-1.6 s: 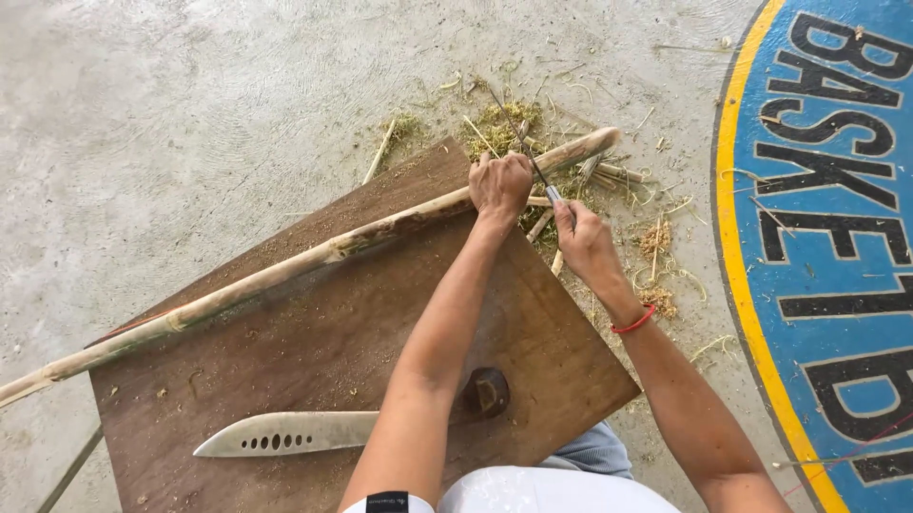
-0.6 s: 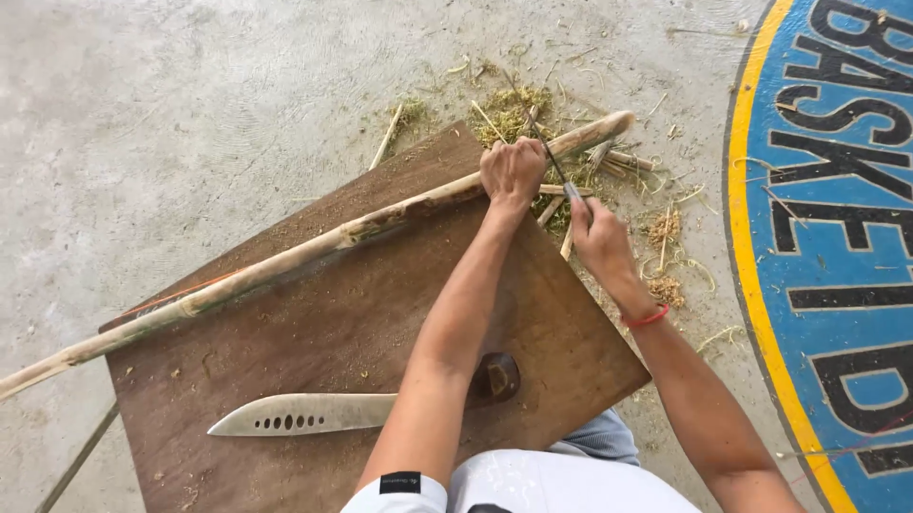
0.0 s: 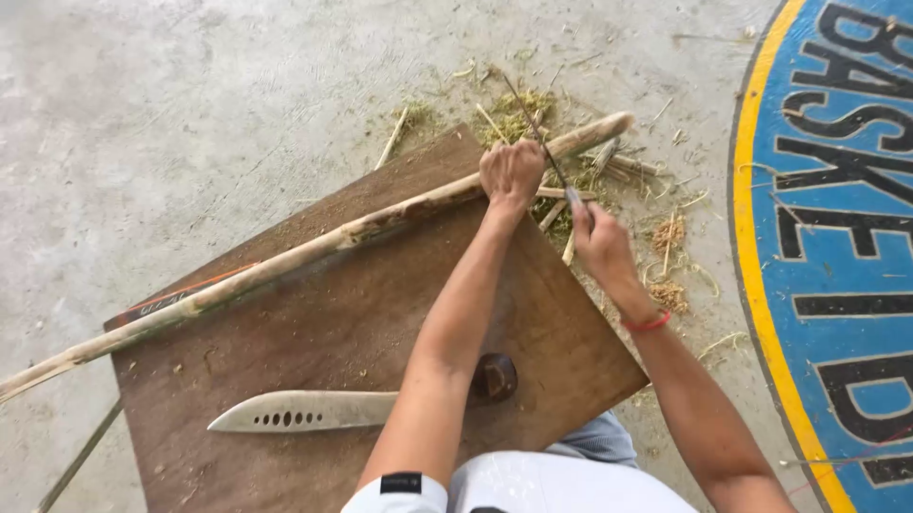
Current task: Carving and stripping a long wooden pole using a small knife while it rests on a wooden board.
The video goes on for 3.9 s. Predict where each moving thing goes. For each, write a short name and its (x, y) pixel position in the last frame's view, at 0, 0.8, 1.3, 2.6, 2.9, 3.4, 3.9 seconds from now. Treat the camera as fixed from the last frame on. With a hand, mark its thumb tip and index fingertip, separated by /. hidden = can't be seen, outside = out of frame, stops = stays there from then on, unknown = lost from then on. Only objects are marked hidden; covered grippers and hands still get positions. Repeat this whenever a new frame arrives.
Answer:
small hand saw with grey handle: (569, 191) (601, 248) (572, 191) (606, 249) (572, 194) (560, 174) (588, 227)
right hand: (575, 215)/(574, 237) (618, 272)/(616, 282) (577, 211)/(576, 230) (618, 269)/(613, 284) (582, 213)/(577, 233) (566, 187)/(568, 205) (598, 247)/(592, 266)

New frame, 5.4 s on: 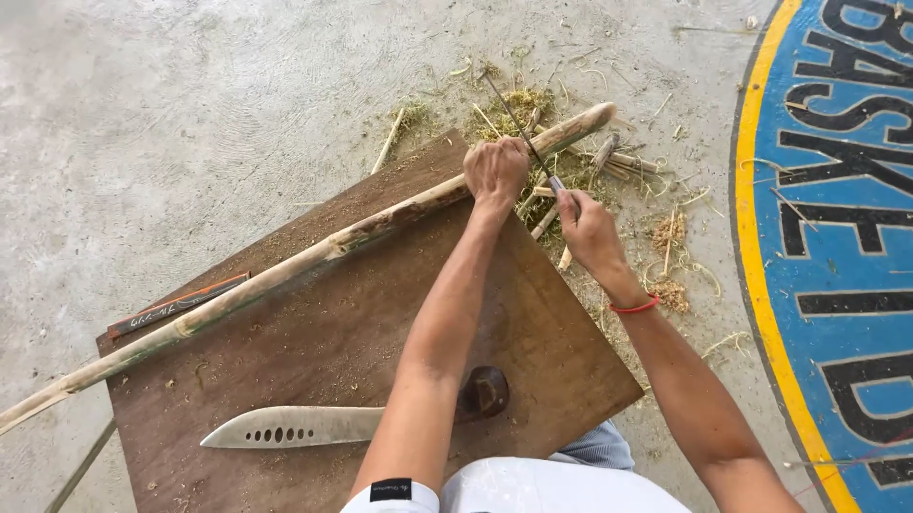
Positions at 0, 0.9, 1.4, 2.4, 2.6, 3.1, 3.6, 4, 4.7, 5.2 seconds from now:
long bamboo pole: (337, 245) (342, 240) (340, 245) (344, 246) (344, 247) (345, 249) (359, 275) (351, 251) (355, 261) (355, 261)
small hand saw with grey handle: (552, 180) (578, 227) (561, 192) (591, 244) (559, 185) (571, 199) (574, 195) (576, 201) stops
black and orange blade sheath: (180, 305) (180, 305) (180, 305) (180, 305) (180, 305) (180, 305) (180, 305) (180, 305) (180, 305) (178, 284)
left hand: (510, 135)/(507, 165) (516, 142)/(519, 172) (522, 145)/(521, 171) (521, 145)/(522, 174) (522, 144)/(522, 169) (533, 151)/(532, 169) (532, 152)/(531, 180) (536, 154)/(535, 182) (303, 212)/(297, 178) (180, 293)/(175, 280)
right hand: (561, 202)/(557, 216) (593, 247)/(593, 259) (572, 203)/(573, 209) (603, 268)/(601, 278) (568, 200)/(569, 210) (580, 215)/(580, 236) (585, 210)/(584, 226) (591, 219)/(589, 245) stops

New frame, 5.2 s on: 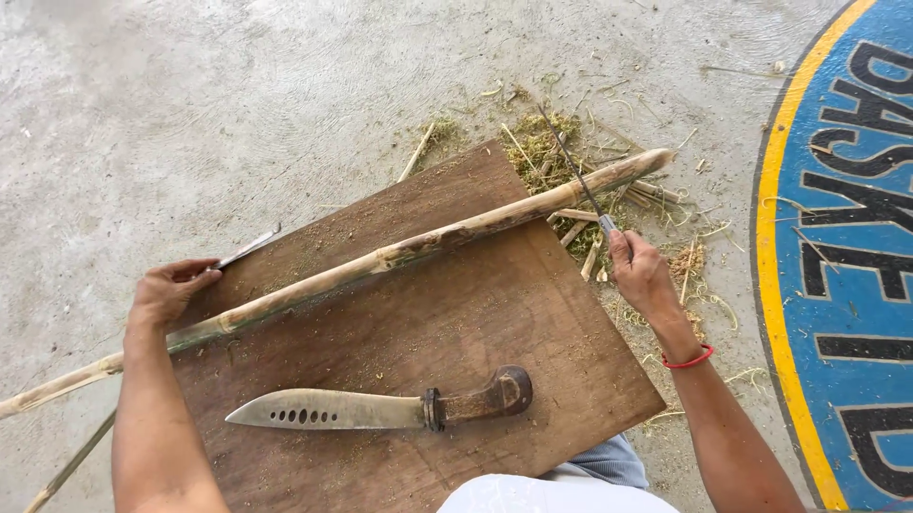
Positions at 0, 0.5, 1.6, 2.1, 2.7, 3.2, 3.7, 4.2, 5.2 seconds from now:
long bamboo pole: (382, 259) (382, 259) (380, 258) (378, 259) (376, 256) (376, 246) (377, 243) (380, 243) (368, 232)
small hand saw with grey handle: (603, 218) (606, 215) (599, 213) (600, 222) (595, 217) (602, 222) (598, 214) (603, 222) (623, 245)
black and orange blade sheath: (221, 264) (186, 452) (220, 438) stops
left hand: (218, 274)/(214, 263) (181, 488)/(166, 492) (558, 169)/(550, 206) (556, 171)/(550, 205) (550, 170)/(544, 201) (557, 172)/(553, 199) (554, 188)/(553, 197) (553, 180)/(554, 195) (534, 161)/(530, 170)
right hand: (617, 236)/(612, 259) (619, 234)/(613, 257) (610, 229)/(606, 253) (613, 246)/(607, 264) (605, 238)/(604, 261) (609, 241)/(604, 259) (607, 231)/(606, 250) (612, 243)/(611, 263) (637, 269)/(631, 292)

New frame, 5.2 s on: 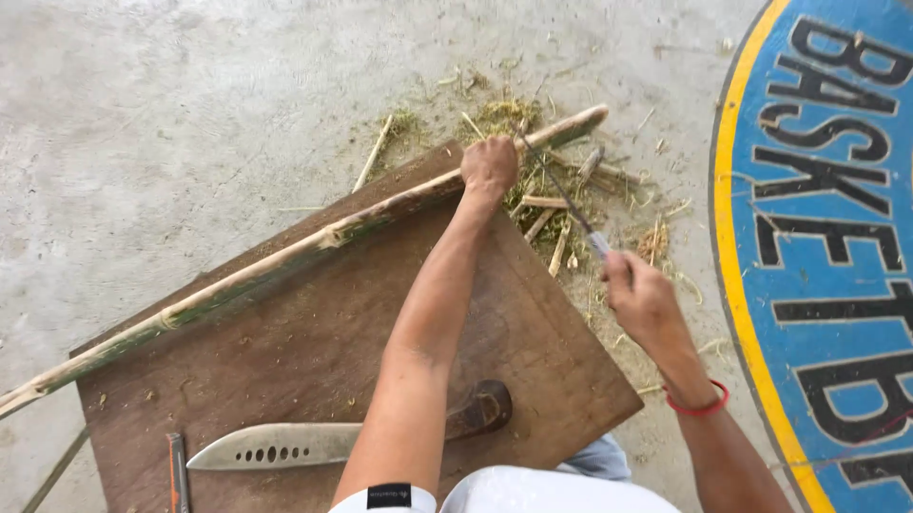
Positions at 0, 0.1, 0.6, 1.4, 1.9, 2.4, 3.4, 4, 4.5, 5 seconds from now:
small hand saw with grey handle: (593, 237) (608, 248) (600, 261) (599, 248) (582, 235) (577, 230) (596, 266) (569, 229) (573, 229) (576, 230)
right hand: (608, 261)/(604, 283) (625, 273)/(613, 296) (617, 283)/(608, 307) (614, 275)/(609, 296) (596, 259)/(591, 280) (587, 251)/(590, 263) (609, 286)/(603, 307) (578, 249)/(579, 263) (582, 249)/(583, 267) (587, 251)/(589, 277)

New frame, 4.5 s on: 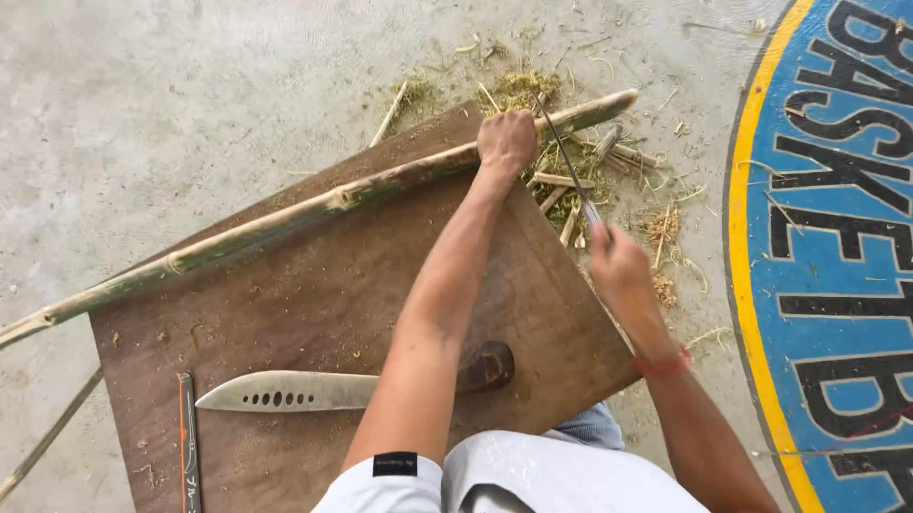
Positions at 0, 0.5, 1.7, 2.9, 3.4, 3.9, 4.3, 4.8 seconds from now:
small hand saw with grey handle: (588, 205) (591, 207) (613, 221) (616, 250) (602, 238) (595, 218) (569, 166) (571, 166)
right hand: (596, 226)/(595, 245) (601, 229)/(600, 256) (629, 246)/(623, 273) (624, 274)/(615, 299) (615, 264)/(610, 280) (609, 246)/(606, 264) (584, 179)/(577, 202) (577, 185)/(575, 210)

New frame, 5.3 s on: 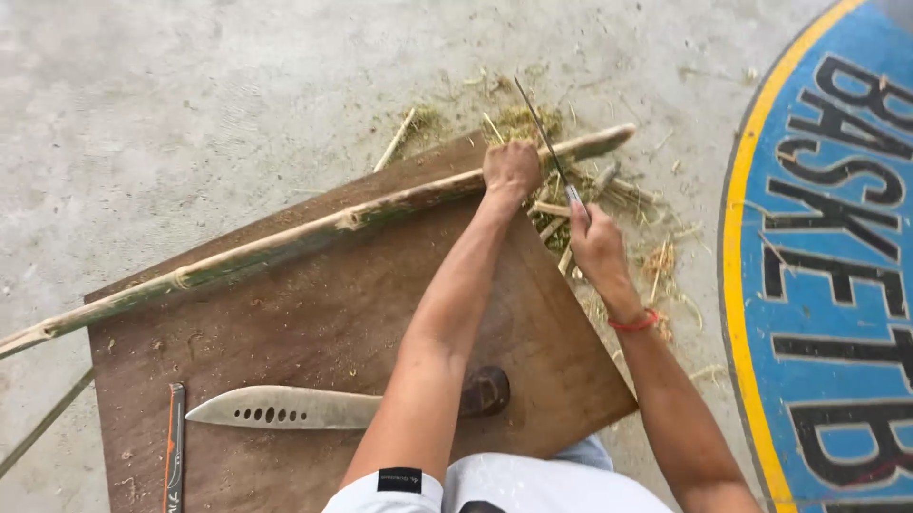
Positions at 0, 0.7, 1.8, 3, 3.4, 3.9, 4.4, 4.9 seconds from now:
long bamboo pole: (352, 218) (352, 225) (354, 220) (370, 253) (364, 246) (360, 245) (358, 242) (360, 231)
small hand saw with grey handle: (571, 188) (577, 198) (577, 198) (591, 202) (588, 216) (596, 223) (596, 224) (593, 243)
left hand: (525, 157)/(526, 166) (532, 164)/(531, 166) (534, 160)/(529, 178) (548, 180)/(538, 187) (549, 194)/(542, 193) (541, 169)/(531, 189) (525, 164)/(521, 182) (538, 176)/(537, 183)
right hand: (578, 210)/(579, 222) (587, 216)/(588, 239) (583, 214)/(580, 235) (602, 217)/(596, 245) (596, 237)/(589, 261) (609, 239)/(602, 264) (608, 246)/(605, 271) (601, 263)/(599, 272)

